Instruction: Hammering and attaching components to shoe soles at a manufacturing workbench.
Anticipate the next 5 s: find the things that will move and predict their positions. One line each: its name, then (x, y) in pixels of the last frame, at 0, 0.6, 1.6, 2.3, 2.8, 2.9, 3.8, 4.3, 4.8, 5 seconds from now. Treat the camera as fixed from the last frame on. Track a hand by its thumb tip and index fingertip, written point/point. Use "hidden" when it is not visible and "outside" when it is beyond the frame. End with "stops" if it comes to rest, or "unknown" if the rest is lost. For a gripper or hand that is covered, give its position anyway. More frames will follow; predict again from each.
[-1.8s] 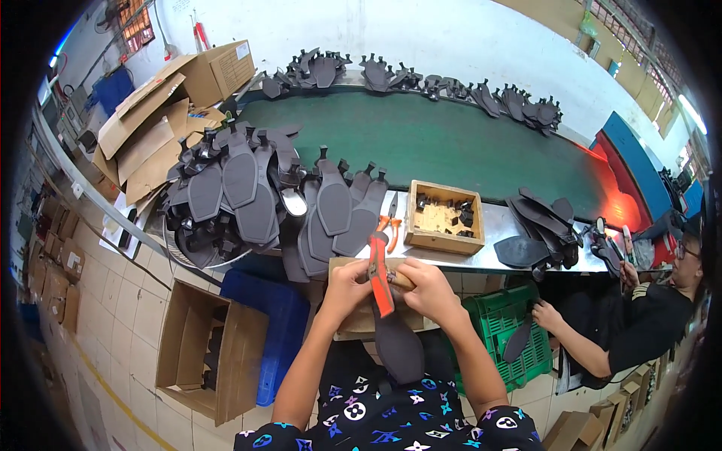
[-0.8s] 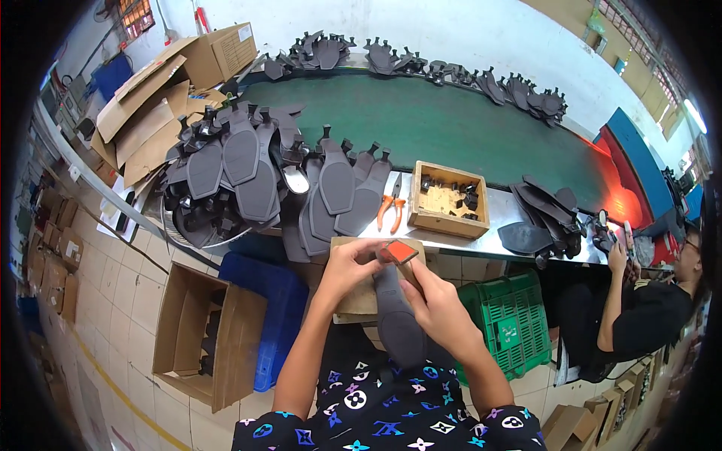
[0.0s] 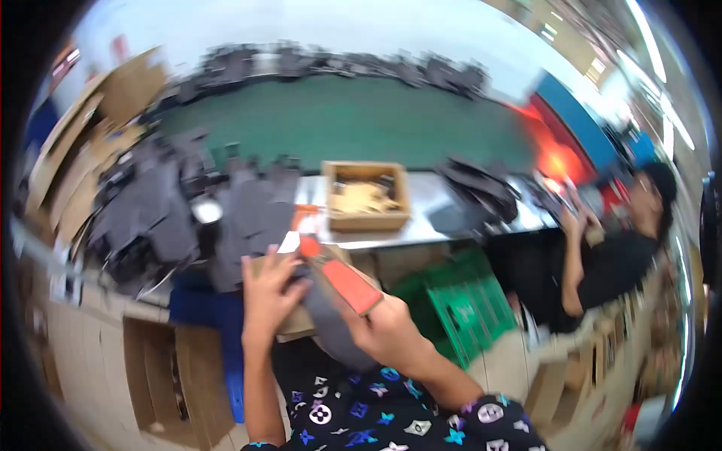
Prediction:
red-headed hammer with wooden handle: (344, 284) (332, 304) stops
black heeled shoe sole: (329, 321) (361, 410) (381, 415) (389, 371) (487, 325) (498, 322) stops
black heeled shoe sole: hidden hidden hidden hidden hidden hidden (525, 288) (404, 354) (410, 342) (422, 335)
left hand: (305, 285)/(301, 264) (352, 381)/(374, 388) (378, 380)/(395, 370) (407, 362)/(384, 327) (411, 334)/(392, 296) (401, 330)/(384, 295) (431, 362)/(426, 312) (407, 435)/(416, 392) (404, 446)/(411, 402) (409, 441)/(413, 403)
right hand: (342, 309)/(342, 265) (355, 347)/(329, 348) (372, 372)/(349, 364) (410, 356)/(397, 329) (497, 293)/(501, 286) (494, 272)/(498, 266) (490, 257)/(468, 220) (412, 306)/(355, 283) (424, 301)/(373, 267) (440, 294)/(394, 272)

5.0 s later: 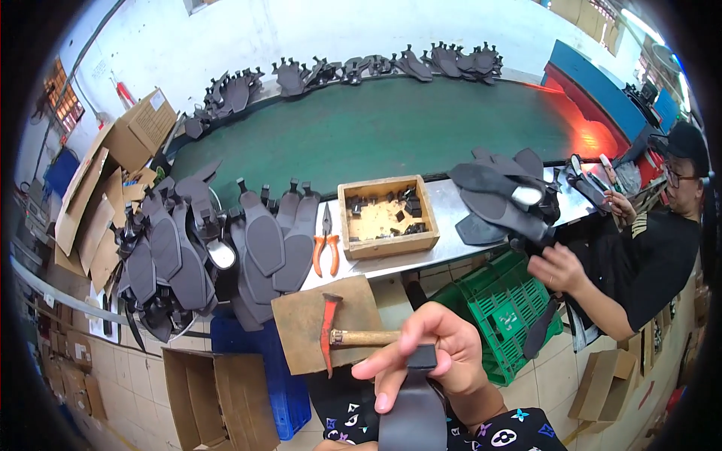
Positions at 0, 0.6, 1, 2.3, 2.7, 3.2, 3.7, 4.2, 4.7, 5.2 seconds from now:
red-headed hammer with wooden handle: (355, 337) (355, 337) (355, 337) (355, 337) (355, 337) (355, 337) (355, 337) (355, 337) (355, 337) (412, 315)
black heeled shoe sole: (413, 417) (433, 424) (413, 423) (260, 227) (262, 249) stops
black heeled shoe sole: hidden hidden hidden hidden hidden (521, 347) (451, 414) (437, 425) (407, 410) (328, 353)
left hand: outside outside outside/(422, 433) (281, 260)/(272, 241) (386, 245)/(381, 223) (529, 405)/(523, 345) outside/(502, 426) outside outside/(440, 442) (331, 354)/(291, 340)
right hand: (446, 362)/(393, 337) (440, 399)/(421, 371) (403, 360)/(394, 347) (572, 219)/(571, 216) (543, 175)/(545, 170) (560, 289)/(533, 287) (458, 356)/(416, 372) (460, 381)/(419, 387) (439, 353)/(380, 341) (426, 351)/(426, 336)

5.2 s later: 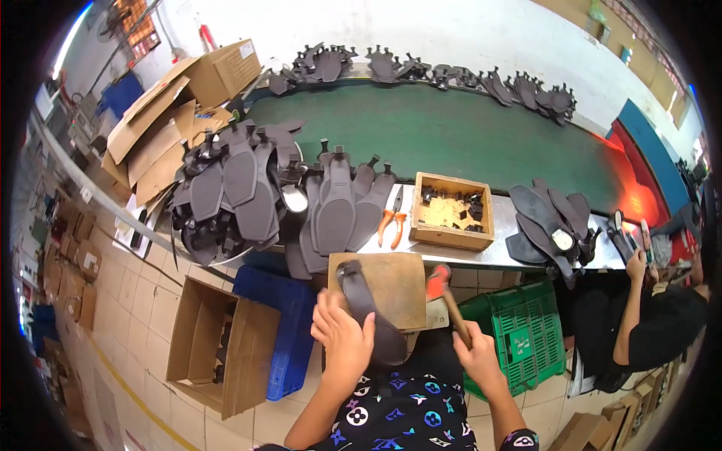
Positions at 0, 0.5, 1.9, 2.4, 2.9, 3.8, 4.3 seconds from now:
red-headed hammer with wooden handle: (450, 304) (405, 295) (373, 320) stops
black heeled shoe sole: (369, 316) (384, 328) (399, 448) outside (344, 210) (380, 216) (380, 216)
black heeled shoe sole: hidden hidden hidden hidden hidden (384, 136) (369, 175)
left hand: (372, 317)/(338, 294) (365, 281)/(356, 257) (401, 417)/(392, 420) (400, 422)/(418, 416) (334, 179)/(325, 155) (381, 169)/(368, 155) (391, 207)/(377, 176)
right hand: (452, 341)/(456, 327) (415, 339)/(419, 326) (411, 358)/(403, 343) (424, 398)/(401, 380) (521, 311)/(505, 305) (516, 238)/(521, 214) (562, 236)/(567, 215)

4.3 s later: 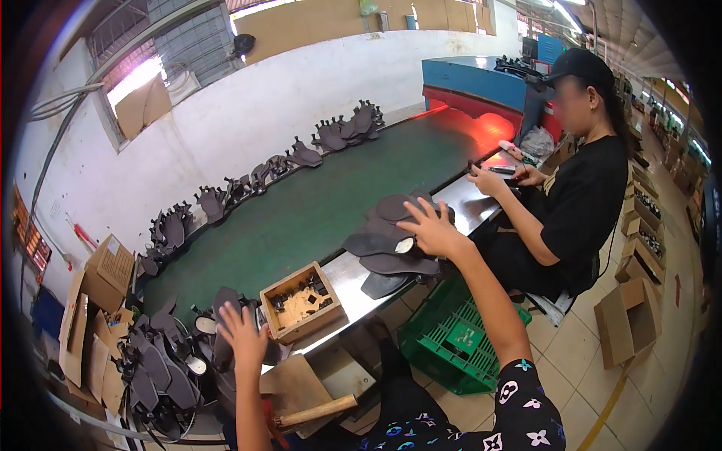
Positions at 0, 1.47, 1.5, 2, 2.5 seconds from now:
black heeled sole with white patch: (380, 244) (351, 432) (351, 431) (288, 408) (198, 349)
left hand: (265, 326)/(240, 310) (283, 423)/(320, 410) (281, 422)/(319, 409) (232, 369)/(241, 382) (224, 334)/(215, 326)
right hand: (415, 239)/(407, 220) (308, 372)/(289, 388) (308, 373)/(289, 388) (316, 359)/(314, 355) (436, 231)/(439, 202)

